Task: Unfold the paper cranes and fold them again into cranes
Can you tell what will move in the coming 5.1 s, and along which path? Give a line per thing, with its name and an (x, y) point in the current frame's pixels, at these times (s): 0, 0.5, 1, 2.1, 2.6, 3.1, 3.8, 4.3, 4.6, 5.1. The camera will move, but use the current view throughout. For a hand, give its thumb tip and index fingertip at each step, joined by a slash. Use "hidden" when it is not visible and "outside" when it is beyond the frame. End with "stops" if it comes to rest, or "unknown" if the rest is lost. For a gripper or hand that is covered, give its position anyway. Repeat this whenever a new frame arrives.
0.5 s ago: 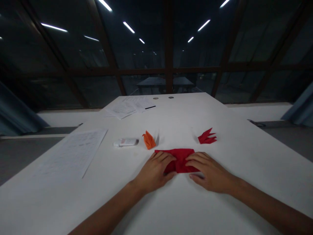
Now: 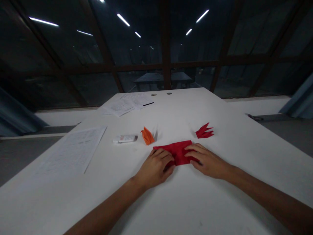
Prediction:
red origami paper sheet: (176, 153) (176, 154) (184, 156) (174, 164) (175, 166) (183, 152) (179, 161) (177, 158) (173, 155) (171, 156)
left hand: (174, 168)/(175, 164) (171, 163)/(171, 161) (184, 186)/(187, 170) (166, 152)/(165, 145) (165, 149)/(168, 150) (185, 178)/(186, 168) (181, 177)/(178, 167) (181, 176)/(182, 166) (181, 175)/(178, 173) (177, 170)/(180, 164)
right hand: (193, 161)/(184, 158) (194, 158)/(184, 150) (196, 151)/(197, 136) (183, 178)/(177, 158) (183, 178)/(178, 169) (189, 156)/(188, 157) (201, 151)/(188, 147) (197, 165)/(188, 164) (188, 163)/(187, 164) (186, 165)/(181, 162)

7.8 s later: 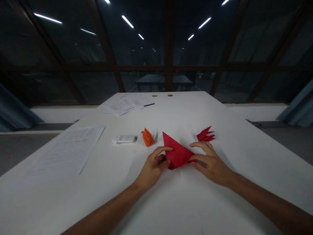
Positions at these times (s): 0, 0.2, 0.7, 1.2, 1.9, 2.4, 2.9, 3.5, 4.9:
red origami paper sheet: (177, 153) (181, 155) (184, 160) (181, 165) (181, 166) (185, 169) (183, 171) (181, 163) (179, 166)
left hand: (172, 162)/(173, 151) (180, 168)/(180, 157) (178, 168)/(178, 156) (182, 167)/(178, 169) (176, 170)/(178, 175) (179, 169)/(178, 175) (173, 165)/(176, 152) (168, 163)/(177, 155) (173, 155)/(169, 142)
right hand: (194, 161)/(190, 161) (191, 162)/(190, 162) (187, 160)/(186, 162) (189, 160)/(177, 164) (185, 167)/(184, 161) (187, 162)/(185, 160) (190, 161)/(186, 156) (194, 162)/(186, 154) (188, 159)/(187, 149)

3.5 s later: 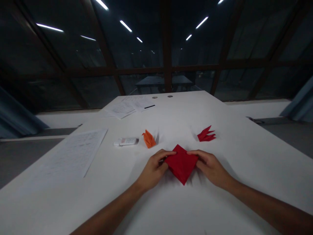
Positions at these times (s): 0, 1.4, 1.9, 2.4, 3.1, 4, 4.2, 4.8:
red origami paper sheet: (181, 164) (180, 167) (179, 163) (180, 173) (181, 183) (182, 178) (183, 177) (181, 175)
left hand: (169, 164)/(177, 156) (174, 156)/(169, 143) (172, 155)/(171, 146) (172, 160)/(177, 154) (179, 172)/(183, 172) (166, 180)/(184, 166) (170, 171)/(181, 169) (164, 171)/(181, 168)
right hand: (195, 162)/(186, 155) (188, 159)/(187, 150) (191, 157)/(191, 155) (192, 162)/(194, 172) (193, 183)/(186, 187) (186, 187)/(185, 176) (187, 186)/(184, 175) (188, 183)/(178, 173)

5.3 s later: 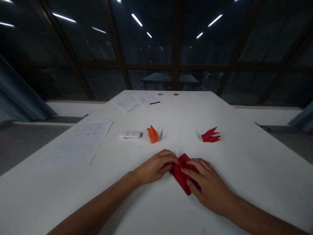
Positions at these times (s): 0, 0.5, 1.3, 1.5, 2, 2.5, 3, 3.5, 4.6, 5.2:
red origami paper sheet: (183, 172) (183, 174) (180, 172) (179, 172) (180, 174) (178, 175) (175, 180) (179, 182) (180, 183) (180, 177)
left hand: (173, 167)/(181, 166) (173, 175)/(179, 175) (175, 164)/(182, 156) (174, 161)/(181, 156) (178, 167)/(182, 153) (176, 169)/(181, 153) (176, 164)/(177, 163) (173, 176)/(176, 176) (177, 184)/(179, 175) (173, 178)/(178, 174)
right hand: (190, 182)/(181, 172) (188, 183)/(181, 169) (183, 190)/(178, 172) (183, 194)/(177, 174) (182, 203)/(177, 185) (183, 205)/(177, 188) (183, 208)/(172, 187) (188, 190)/(180, 175) (183, 199)/(177, 176) (182, 213)/(175, 189)

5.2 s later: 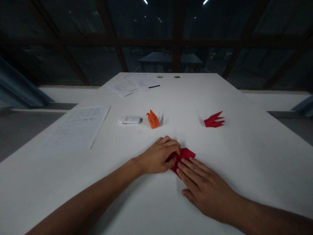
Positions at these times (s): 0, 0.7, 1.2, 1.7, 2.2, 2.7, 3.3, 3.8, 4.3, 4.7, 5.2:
red origami paper sheet: (181, 160) (180, 161) (177, 160) (178, 159) (178, 158) (183, 165) (189, 162) (186, 155) (184, 150) (182, 157) (181, 158)
left hand: (174, 161)/(179, 158) (176, 154)/(184, 152) (169, 151)/(179, 149) (174, 155)/(179, 150) (173, 146)/(180, 144) (181, 162)/(179, 158) (187, 165)/(188, 161) (182, 157)/(179, 156) (175, 141)/(173, 136) (175, 145)/(176, 132) (173, 137)/(175, 134)
right hand: (182, 191)/(176, 170) (185, 193)/(176, 170) (187, 193)/(175, 167) (187, 185)/(176, 168) (190, 167)/(186, 168) (193, 156)/(188, 150) (193, 150)/(194, 144) (196, 146)/(193, 142) (195, 153)/(194, 140) (193, 163)/(188, 147) (196, 168)/(183, 156)

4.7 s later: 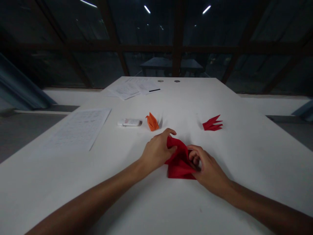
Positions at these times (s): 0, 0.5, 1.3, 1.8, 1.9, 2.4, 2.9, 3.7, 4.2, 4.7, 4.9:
red origami paper sheet: (180, 160) (180, 160) (178, 163) (180, 162) (179, 162) (178, 162) (180, 168) (186, 168) (187, 150) (182, 161) (179, 161)
left hand: (174, 148)/(175, 135) (172, 139)/(173, 136) (172, 139)/(177, 141) (175, 157)/(175, 147) (175, 152)/(174, 146) (175, 146)/(174, 139) (175, 148)/(179, 143) (180, 159)/(178, 154) (175, 150)/(173, 149) (167, 157)/(181, 141) (166, 162)/(181, 139)
right hand: (192, 166)/(186, 150) (194, 171)/(182, 159) (186, 172)/(184, 172) (186, 172)/(185, 176) (185, 173)/(186, 176) (185, 173)/(185, 174) (191, 164)/(187, 161) (191, 158)/(189, 153) (193, 152)/(195, 142) (191, 181)/(189, 188) (187, 186)/(184, 188)

